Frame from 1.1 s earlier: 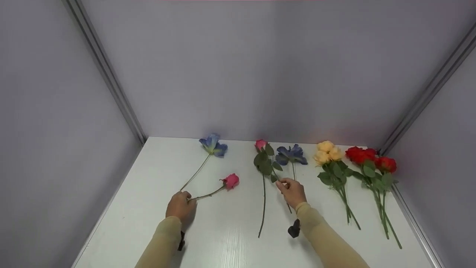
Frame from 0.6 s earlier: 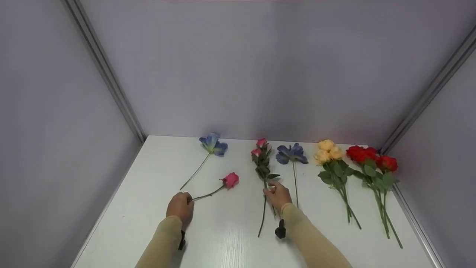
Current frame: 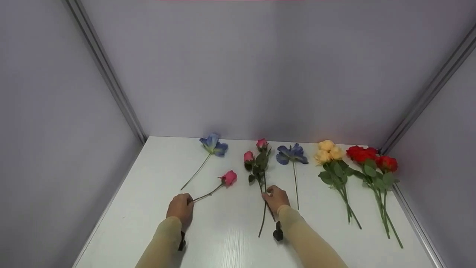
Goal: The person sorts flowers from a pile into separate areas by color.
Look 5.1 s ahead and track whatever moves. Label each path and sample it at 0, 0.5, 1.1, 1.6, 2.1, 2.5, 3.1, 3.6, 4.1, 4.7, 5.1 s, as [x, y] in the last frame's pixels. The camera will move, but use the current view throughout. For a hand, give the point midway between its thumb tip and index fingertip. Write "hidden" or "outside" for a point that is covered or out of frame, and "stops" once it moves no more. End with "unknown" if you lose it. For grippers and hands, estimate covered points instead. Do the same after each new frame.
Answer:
pink rose with bare stem: [216, 188] [211, 184] [225, 171] [242, 164] [253, 163] [258, 164] [265, 167] [259, 171] stops
left hand: [192, 203] [191, 202] [214, 190] [239, 184] [251, 185] [254, 185] [204, 182] [187, 184] [188, 187] [192, 189] [199, 184]
right hand: [263, 192] [264, 191] [250, 188] [241, 198] [249, 203] [255, 203] [266, 197] [263, 198] [265, 195] [263, 194] [260, 193]

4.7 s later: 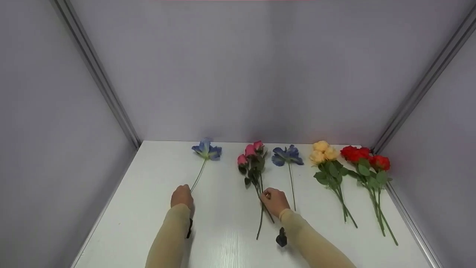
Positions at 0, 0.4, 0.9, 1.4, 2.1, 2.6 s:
blue iris flower: [204, 163] [207, 159] [231, 152] [267, 163] [288, 165] [291, 166]
left hand: [188, 193] [196, 188] [227, 184] [264, 196] [290, 203] [288, 207]
right hand: [260, 196] [256, 195] [250, 189] [264, 185] [287, 184] [291, 192]

